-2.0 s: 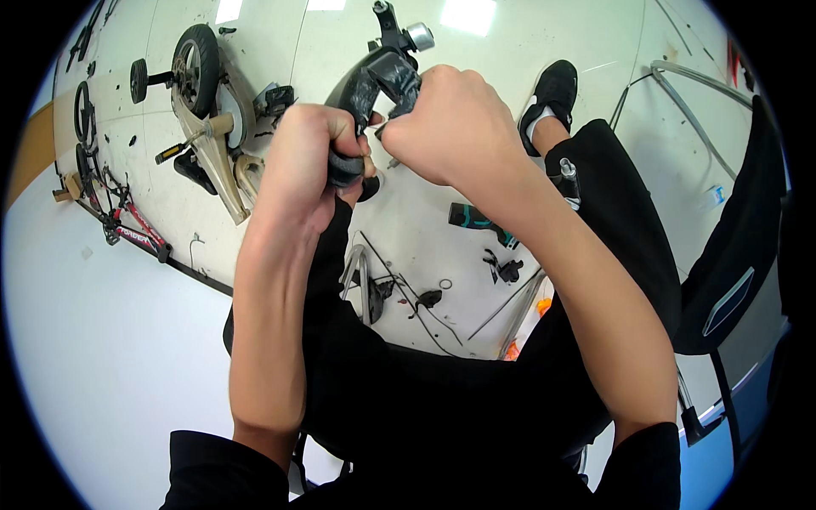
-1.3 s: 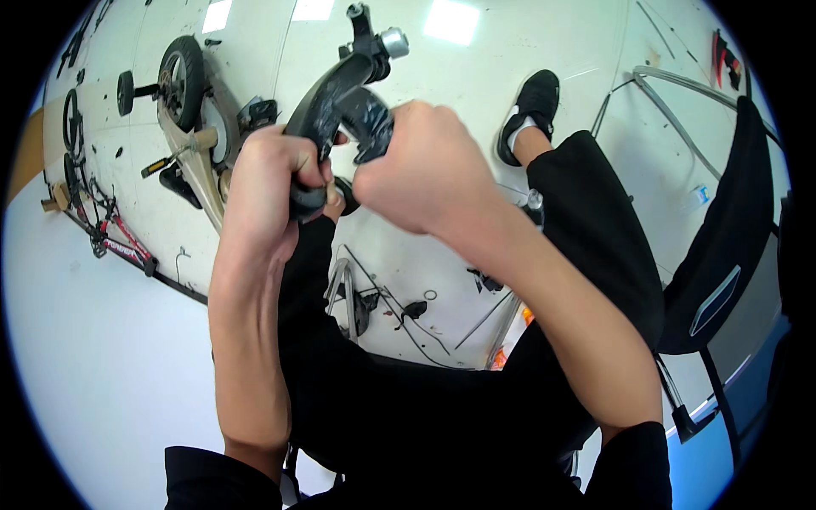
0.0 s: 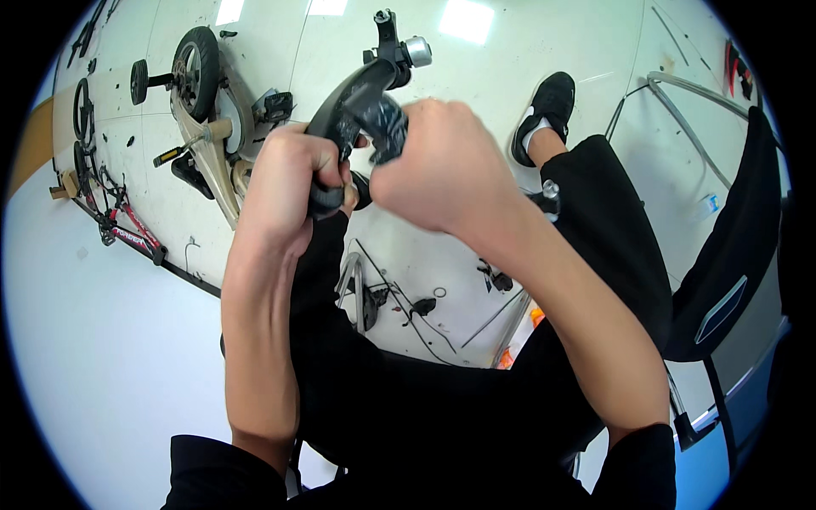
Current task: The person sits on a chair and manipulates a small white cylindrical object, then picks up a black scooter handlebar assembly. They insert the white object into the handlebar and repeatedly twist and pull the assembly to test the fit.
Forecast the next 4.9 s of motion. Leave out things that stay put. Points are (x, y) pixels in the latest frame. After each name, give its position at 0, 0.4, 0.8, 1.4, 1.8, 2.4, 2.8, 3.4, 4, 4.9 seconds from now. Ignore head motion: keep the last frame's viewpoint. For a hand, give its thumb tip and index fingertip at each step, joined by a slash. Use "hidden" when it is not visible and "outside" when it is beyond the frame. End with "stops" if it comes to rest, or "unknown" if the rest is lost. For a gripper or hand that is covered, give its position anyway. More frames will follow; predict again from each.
black handlebar half with silver bell: (365, 82) (366, 94) (374, 89) (376, 90) (377, 76) (372, 76) (388, 81) (389, 84) (364, 69) (378, 54)
black handlebar half without bell: (453, 159) (459, 151) (454, 173) (457, 163) (461, 157) (453, 156) (462, 149) (447, 165) (491, 129) (466, 161)
left hand: (335, 177)/(355, 159) (347, 171)/(362, 162) (343, 170)/(345, 163) (342, 172)/(351, 167) (347, 156)/(360, 149) (335, 166)/(365, 145) (337, 169)/(369, 153) (339, 154)/(356, 149) (347, 122)/(368, 121) (289, 139)/(418, 188)
right hand: (390, 170)/(422, 176) (397, 172)/(423, 174) (389, 176)/(414, 177) (402, 179)/(419, 181) (402, 169)/(415, 179) (389, 157)/(418, 160) (405, 170)/(420, 173) (393, 179)/(409, 181) (445, 122)/(453, 125) (476, 129)/(496, 129)

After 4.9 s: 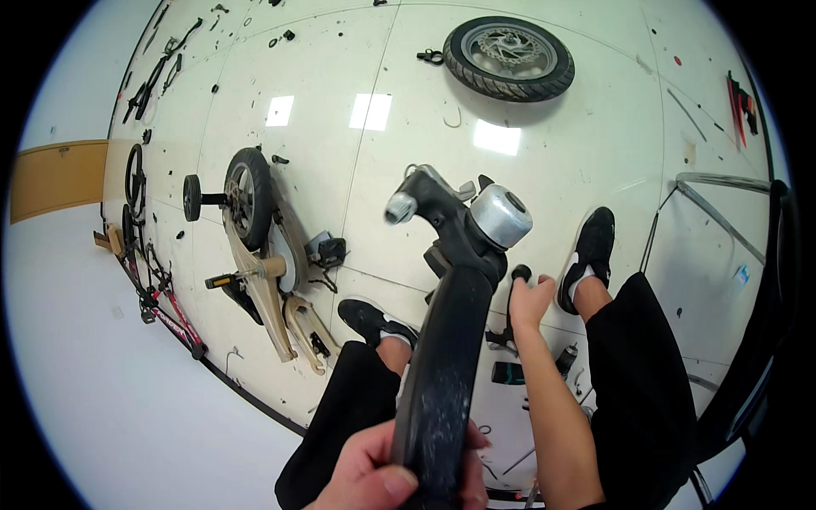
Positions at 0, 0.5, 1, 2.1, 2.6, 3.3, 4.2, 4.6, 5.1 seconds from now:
black handlebar half with silver bell: (456, 319) (379, 262) (432, 247) (415, 211) (421, 215) (424, 224) (494, 256) (480, 268) (502, 273)
black handlebar half without bell: (513, 312) (526, 330) stops
left hand: (403, 475)/(482, 426) (405, 422)/(449, 363) (437, 397)/(458, 336) (472, 396)/(463, 336) (474, 393)/(468, 332) (473, 393)/(473, 334) (436, 423)/(487, 339) (366, 437)/(456, 370) (379, 435)/(457, 369)
right hand: (522, 280)/(540, 277) (410, 349)/(421, 274) (436, 255)/(431, 308) (457, 287)/(413, 273) (469, 292)/(415, 273) (430, 329)/(414, 290) (610, 166)/(536, 201) (617, 141)/(537, 160) (614, 159)/(556, 159)

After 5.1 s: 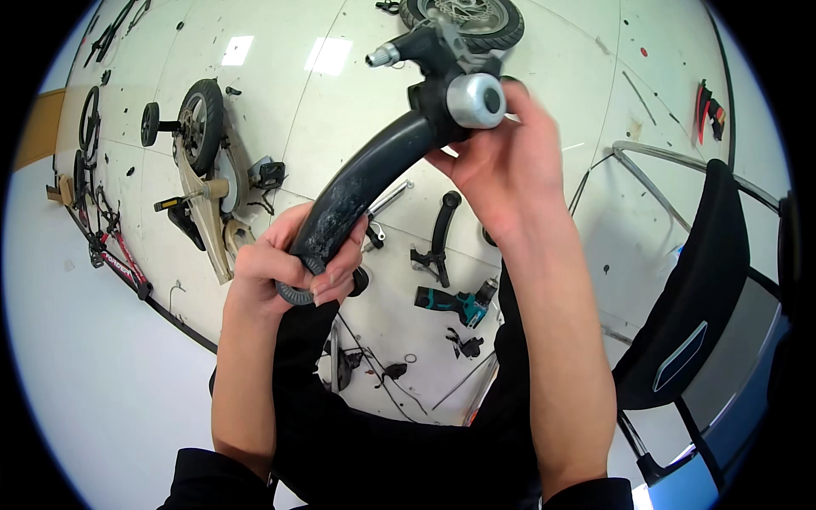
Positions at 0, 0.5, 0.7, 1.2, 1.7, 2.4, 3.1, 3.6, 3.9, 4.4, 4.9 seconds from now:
black handlebar half with silver bell: (393, 150) (397, 153) (394, 153) (401, 156) (405, 158) (412, 162) (407, 142) (411, 172) (367, 228) (346, 213) (341, 210)
left hand: (292, 289)/(358, 234) (301, 288)/(357, 238) (299, 291)/(358, 238) (321, 292)/(373, 235) (375, 244)/(370, 239) (390, 239)/(363, 261) (398, 219)/(380, 225) (388, 223)/(392, 249) (357, 175)/(383, 192) (328, 163)/(357, 171) (323, 159)/(350, 172)
right hand: (500, 79)/(454, 80) (519, 60)/(466, 67) (512, 59)/(471, 65) (515, 73)/(467, 72) (512, 59)/(460, 66) (472, 106)/(448, 105) (475, 69)/(445, 94) (442, 104)/(465, 139) (392, 130)/(404, 170) (357, 164)/(378, 143) (372, 168)/(386, 143)

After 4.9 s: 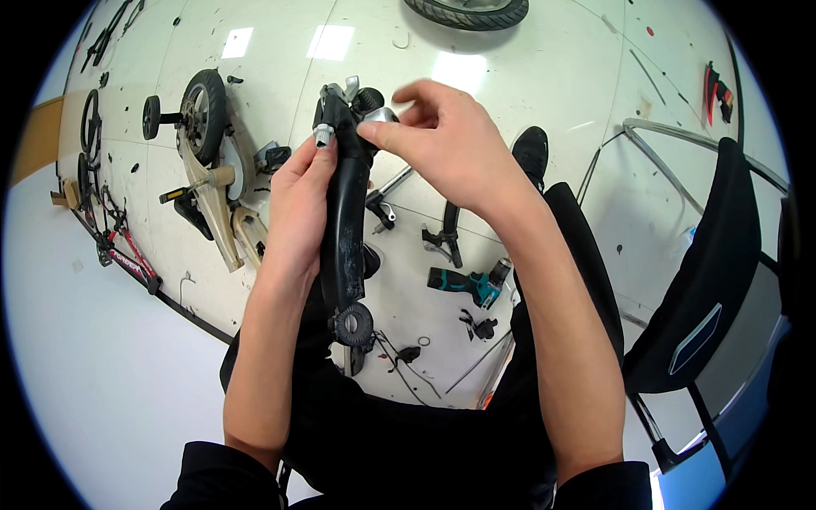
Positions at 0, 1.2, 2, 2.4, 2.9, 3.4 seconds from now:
black handlebar half with silver bell: (349, 185) (345, 183) (338, 180) (333, 184) (324, 190) (329, 194)
left hand: (329, 134)/(358, 147) (334, 143)/(352, 150) (343, 140)/(339, 133) (335, 140)/(335, 140) (330, 142)/(331, 150) (344, 151)/(334, 149)
right hand: (381, 140)/(394, 115) (359, 136)/(396, 146) (369, 154)/(376, 119) (377, 96)/(373, 110) (476, 37)/(482, 106) (478, 37)/(485, 106)

